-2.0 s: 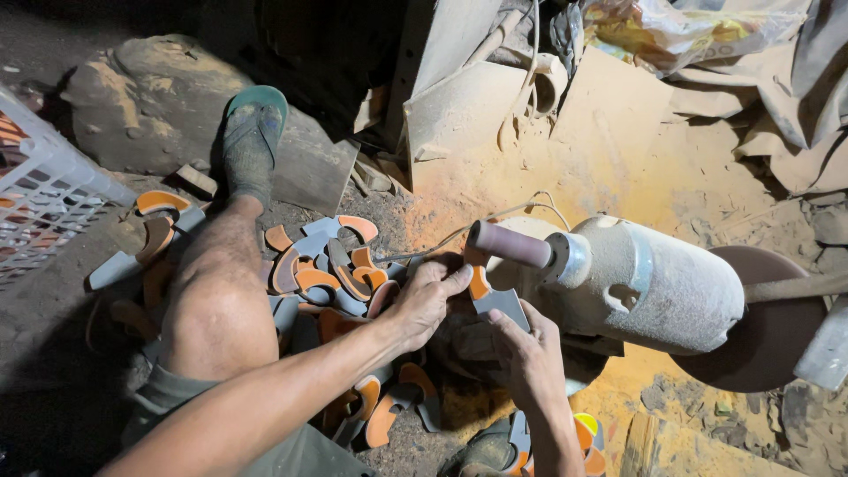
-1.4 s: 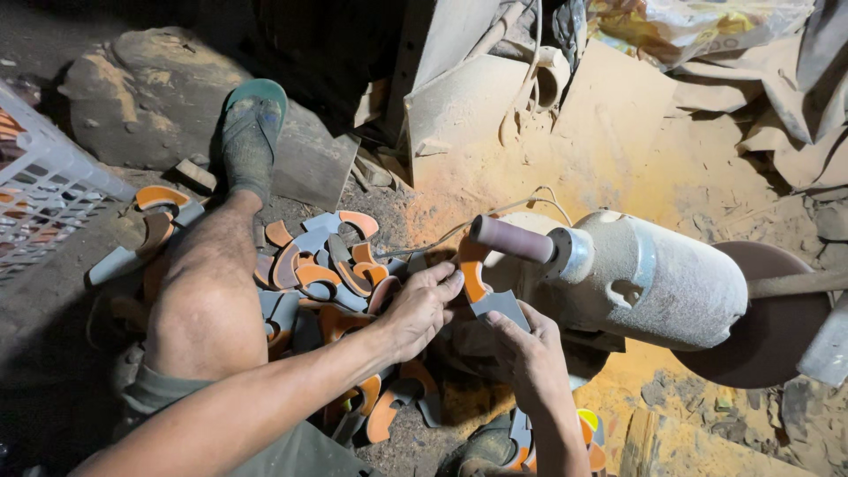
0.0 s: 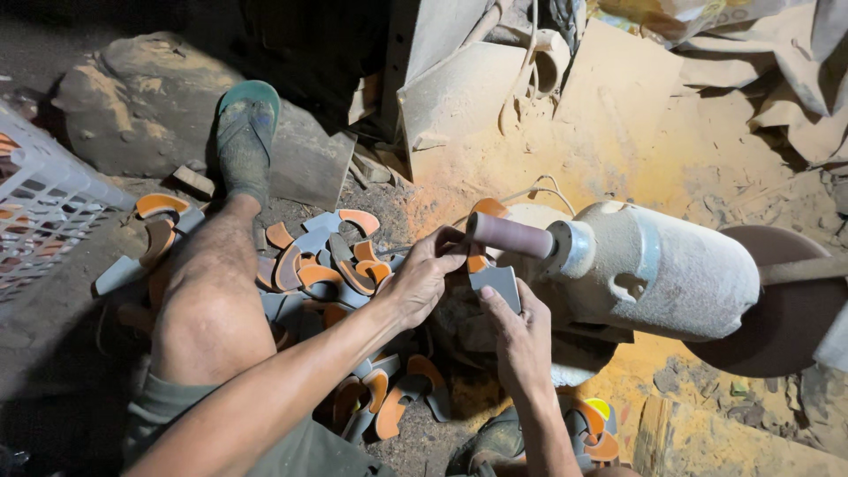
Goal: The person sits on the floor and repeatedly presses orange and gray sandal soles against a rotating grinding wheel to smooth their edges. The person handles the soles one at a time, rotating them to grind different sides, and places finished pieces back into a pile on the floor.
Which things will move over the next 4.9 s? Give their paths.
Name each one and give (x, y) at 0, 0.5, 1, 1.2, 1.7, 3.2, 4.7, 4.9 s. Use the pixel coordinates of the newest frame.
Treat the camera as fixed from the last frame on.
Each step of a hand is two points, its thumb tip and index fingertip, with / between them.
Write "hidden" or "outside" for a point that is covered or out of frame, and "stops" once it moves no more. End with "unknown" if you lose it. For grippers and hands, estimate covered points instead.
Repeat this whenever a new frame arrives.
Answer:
curved orange and gray sole piece: (481, 262) (472, 282) (477, 291) (485, 273) (484, 260) (477, 255) (476, 270) (476, 262)
left hand: (464, 258)/(474, 239) (456, 267)/(461, 263) (459, 274)/(470, 271) (469, 257)/(477, 254) (469, 247)/(480, 231) (475, 175)/(490, 188) (472, 203)/(481, 215) (467, 186)/(477, 196)
right hand: (487, 290)/(483, 280) (487, 313)/(481, 305) (492, 316)/(486, 314) (500, 300)/(493, 288) (491, 285)/(488, 271) (491, 270)/(478, 275) (486, 286)/(467, 283) (492, 274)/(473, 272)

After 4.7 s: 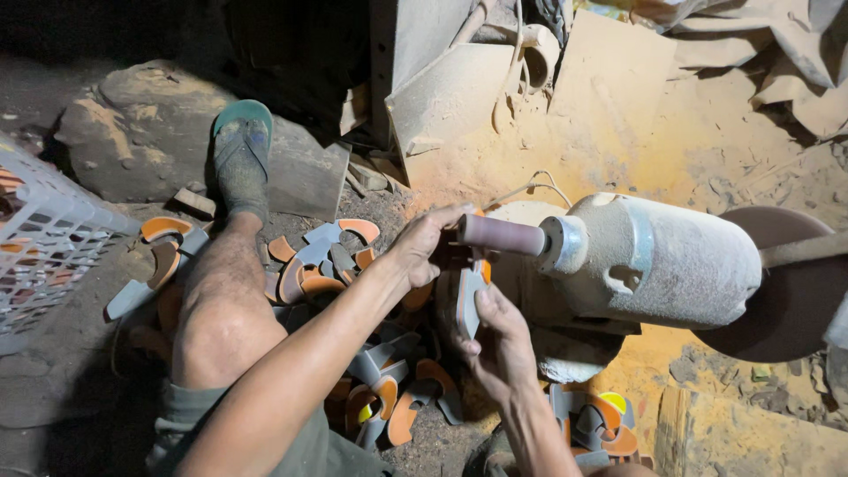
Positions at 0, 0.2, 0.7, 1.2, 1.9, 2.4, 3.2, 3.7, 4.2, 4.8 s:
curved orange and gray sole piece: (474, 272) (474, 264) (474, 259) (472, 263) (477, 290) (481, 256) (476, 300) (471, 280) (471, 270) (464, 270)
left hand: (467, 204)/(478, 215) (461, 187)/(472, 196) (452, 176)/(472, 184) (459, 183)/(472, 186) (468, 230)/(486, 247) (465, 174)/(480, 185) (476, 235)/(494, 248) (466, 257)/(476, 263) (474, 240)/(488, 238) (459, 227)/(474, 227)
right hand: (484, 289)/(466, 286) (490, 276)/(471, 274) (491, 265)/(473, 273) (487, 274)/(474, 285) (473, 313)/(458, 311) (497, 264)/(476, 268) (465, 320)/(449, 319) (482, 277)/(456, 304) (485, 269)/(461, 289) (441, 294)/(445, 303)

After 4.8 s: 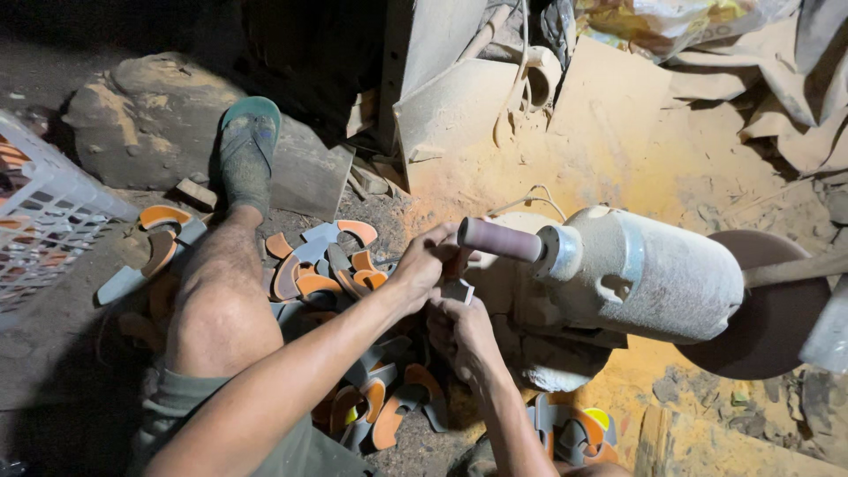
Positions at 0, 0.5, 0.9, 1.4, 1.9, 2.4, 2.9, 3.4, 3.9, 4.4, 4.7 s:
curved orange and gray sole piece: (458, 274) (495, 220) (498, 216) (495, 222) (482, 224) (490, 223) (471, 264) (477, 286) (480, 268) stops
left hand: (455, 234)/(469, 235) (471, 237)/(483, 229) (478, 232)/(487, 223) (468, 247)/(480, 237) (468, 251)/(483, 243) (474, 245)/(487, 237) (463, 264)/(467, 257) (471, 278)/(479, 250) (474, 243)/(490, 231) (476, 223)/(491, 223) (477, 222)/(490, 223)
right hand: (435, 297)/(438, 305) (452, 270)/(451, 279) (459, 279)/(452, 280) (450, 274)/(449, 278) (470, 282)/(474, 297) (474, 277)/(474, 287) (457, 286)/(450, 284) (462, 302)/(463, 312) (456, 270)/(455, 283) stops

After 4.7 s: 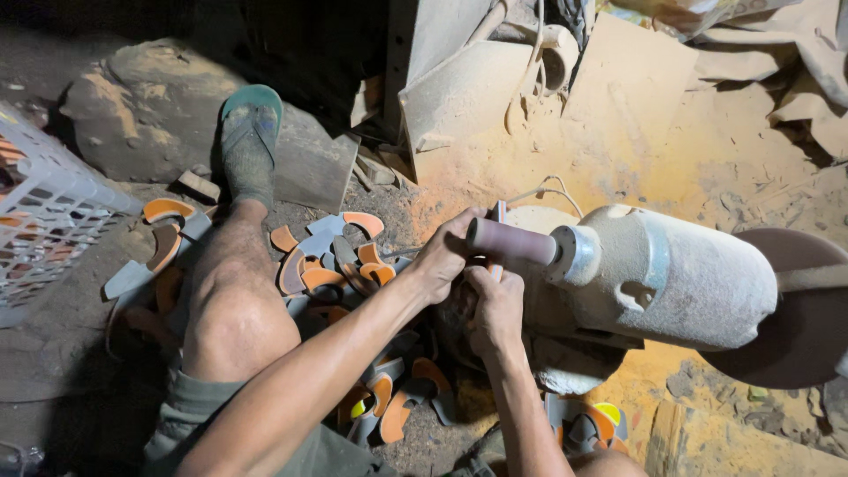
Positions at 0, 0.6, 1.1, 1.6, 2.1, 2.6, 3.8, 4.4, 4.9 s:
curved orange and gray sole piece: (494, 264) (497, 279) (494, 263) (491, 289) (490, 270) (488, 284) (493, 291) (484, 307) (490, 279)
left hand: (487, 222)/(501, 222) (487, 264)/(501, 257) (494, 228)/(506, 214) (487, 265)/(502, 261) (482, 239)/(493, 222) (483, 262)/(495, 244) (487, 272)/(499, 273) (479, 264)/(485, 280) (490, 226)/(499, 220)
right hand: (471, 268)/(469, 285) (466, 296)/(465, 314) (467, 272)/(469, 289) (459, 312)/(459, 334) (467, 271)/(471, 283) (461, 293)/(462, 313) (472, 320)/(477, 332) (499, 279)/(479, 293) (499, 256)/(482, 267)

